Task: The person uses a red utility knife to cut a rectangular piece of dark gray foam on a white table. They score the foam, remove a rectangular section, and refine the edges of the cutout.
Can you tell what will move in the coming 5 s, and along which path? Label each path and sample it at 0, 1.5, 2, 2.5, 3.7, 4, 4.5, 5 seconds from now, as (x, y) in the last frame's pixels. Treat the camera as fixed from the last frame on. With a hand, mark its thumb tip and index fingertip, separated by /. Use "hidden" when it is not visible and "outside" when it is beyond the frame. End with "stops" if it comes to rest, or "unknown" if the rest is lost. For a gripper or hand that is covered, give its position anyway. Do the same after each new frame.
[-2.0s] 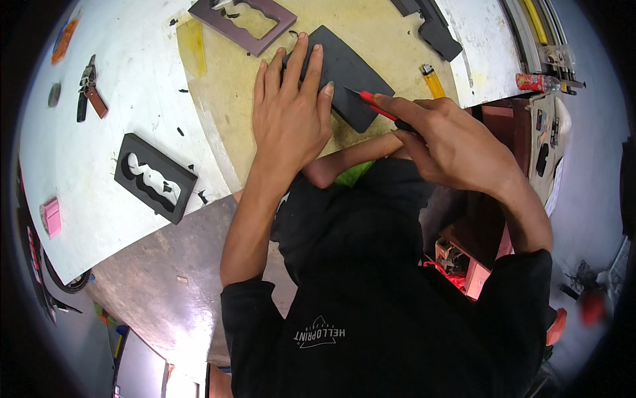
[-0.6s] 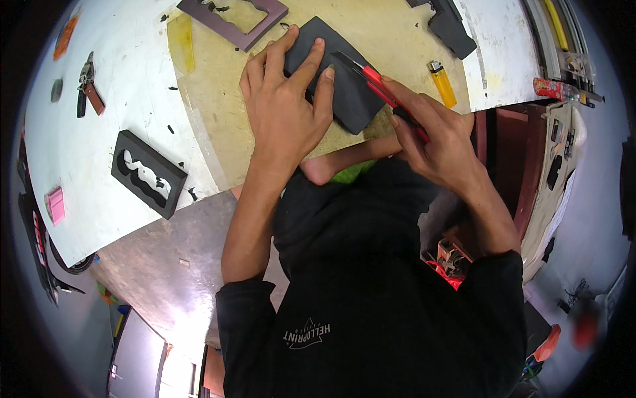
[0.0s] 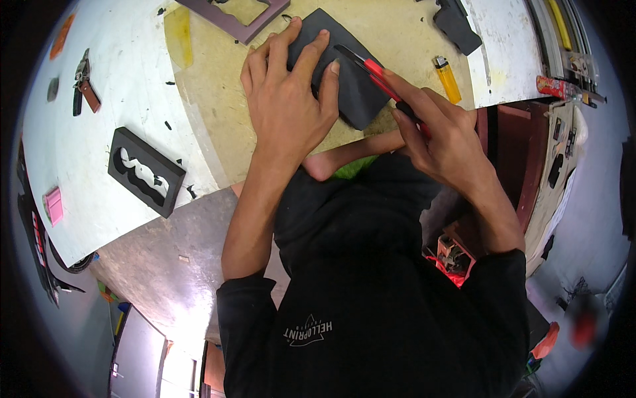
dark gray rectangular foam block: (339, 68) (344, 69) (341, 68) hidden (345, 68) (345, 70) (329, 81) (304, 89)
red utility knife: (386, 84) (449, 101) (396, 89) (393, 88) (393, 88) (407, 106) (409, 112) (374, 122)
right hand: (399, 116)/(387, 70) (464, 140)/(444, 92) (406, 116)/(397, 73) (406, 118)/(394, 76) (413, 113)/(388, 77) (429, 130)/(401, 92) (444, 150)/(425, 107) (386, 150)/(390, 110)

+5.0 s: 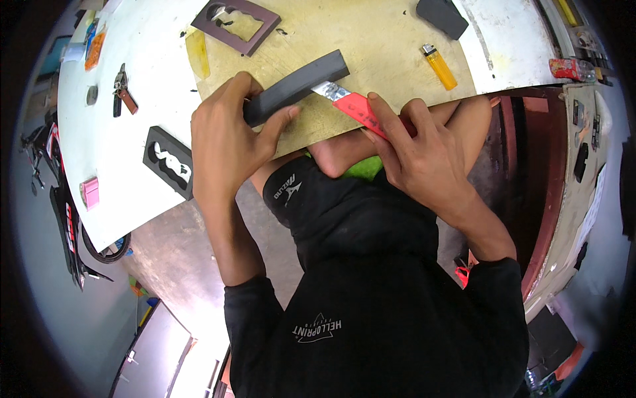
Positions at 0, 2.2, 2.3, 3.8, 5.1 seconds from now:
red utility knife: (360, 109) (396, 123) (393, 123) (355, 112) (345, 103)
left hand: (288, 111)/(261, 92) (294, 105)/(280, 104) (292, 105)/(278, 104) (312, 110)/(263, 111) (294, 111)/(269, 107)
right hand: (376, 136)/(371, 96) (401, 148)/(408, 105) (401, 148)/(406, 106) (374, 134)/(365, 100) (359, 133)/(356, 93)

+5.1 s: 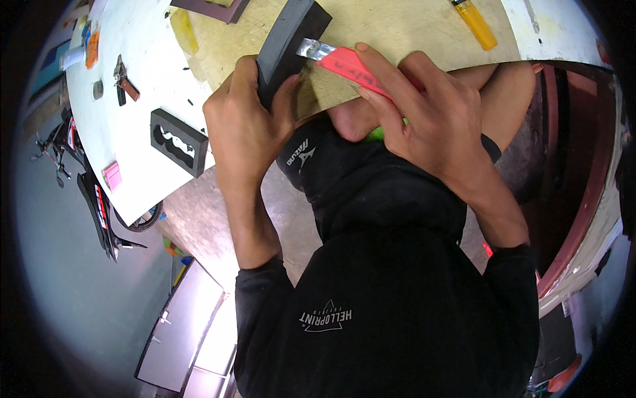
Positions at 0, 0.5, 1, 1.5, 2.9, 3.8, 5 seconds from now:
dark gray rectangular foam block: (290, 45) (254, 44) (289, 39) (285, 62) hidden (302, 39) (276, 64)
red utility knife: (350, 68) (353, 80) (346, 60) (368, 70) (352, 63) (372, 80) (348, 60)
left hand: (292, 79)/(261, 79) (242, 70)/(164, 38) (302, 53)/(256, 7) (307, 49)/(281, 3) (317, 38)/outside (321, 42)/(270, 7) (315, 33)/outside
right hand: (370, 102)/(361, 55) (364, 112)/(367, 64) (369, 110)/(348, 71) (389, 114)/(371, 79) (376, 116)/(355, 68) (388, 118)/(375, 83) (372, 111)/(356, 65)

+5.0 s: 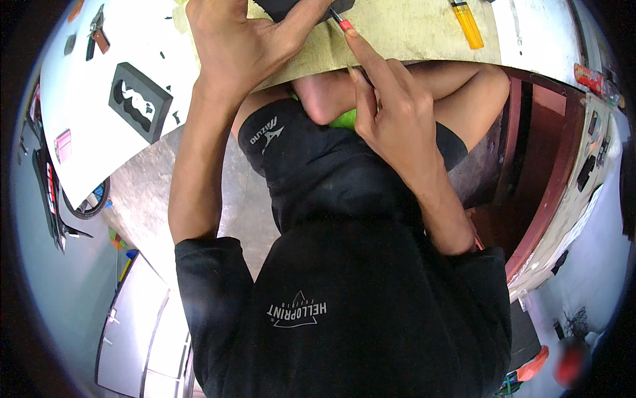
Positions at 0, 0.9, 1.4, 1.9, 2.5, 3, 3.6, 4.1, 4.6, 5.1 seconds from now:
dark gray rectangular foam block: (283, 6) (307, 29) hidden hidden (304, 32) (310, 21) (307, 11) (303, 14) (310, 19) hidden
red utility knife: (346, 26) (345, 25) (346, 28) hidden hidden (390, 75) (340, 46) (327, 30) stops
right hand: (357, 80)/(354, 31) (359, 74)/(354, 28) (360, 77)/(354, 30) (358, 75)/(353, 31) (354, 68)/(349, 27) (387, 113)/(388, 75) (343, 89)/(343, 45) (337, 76)/(332, 39) (337, 83)/(328, 41) (339, 81)/(329, 31)

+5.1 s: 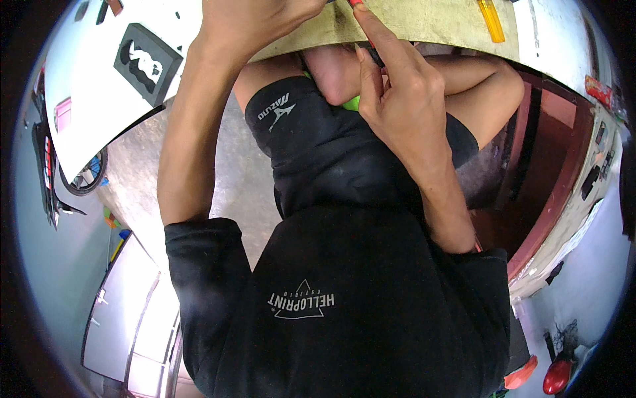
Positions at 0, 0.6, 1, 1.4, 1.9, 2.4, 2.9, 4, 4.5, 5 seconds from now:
red utility knife: (356, 3) (357, 5) (358, 7) (358, 10) (358, 13) (362, 33) (366, 39) (359, 14) (396, 43) (432, 77)
right hand: (365, 56)/(363, 4) (363, 58)/(363, 5) (367, 66)/(367, 11) (359, 57)/(358, 7) (367, 65)/(364, 13) (361, 50)/(362, 5) (365, 56)/(365, 12) (366, 65)/(365, 18) (361, 56)/(364, 10) (408, 96)/(458, 59)

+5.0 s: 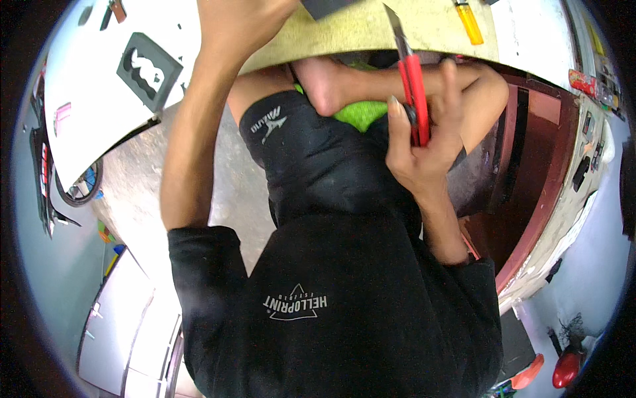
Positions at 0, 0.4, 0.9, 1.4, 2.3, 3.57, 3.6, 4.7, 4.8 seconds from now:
dark gray rectangular foam block: (326, 6) (347, 1) (350, 11) (336, 27) (342, 39) (345, 18) (345, 18) outside outside
red utility knife: (411, 80) (462, 23) (460, 14) (452, 5) outside (484, 2) (485, 2) (329, 26) (328, 26)
left hand: outside outside outside (262, 23)/(269, 6) (294, 44)/(277, 12) (358, 101)/(357, 98) (359, 101)/(356, 98) outside outside
right hand: (391, 100)/(435, 61) (413, 43)/(417, 22) (423, 41)/(419, 18) (413, 47)/(407, 14) (403, 35)/(392, 8) (439, 59)/(445, 18) (439, 58)/(446, 18) (324, 51)/(338, 23) (322, 51)/(337, 23)

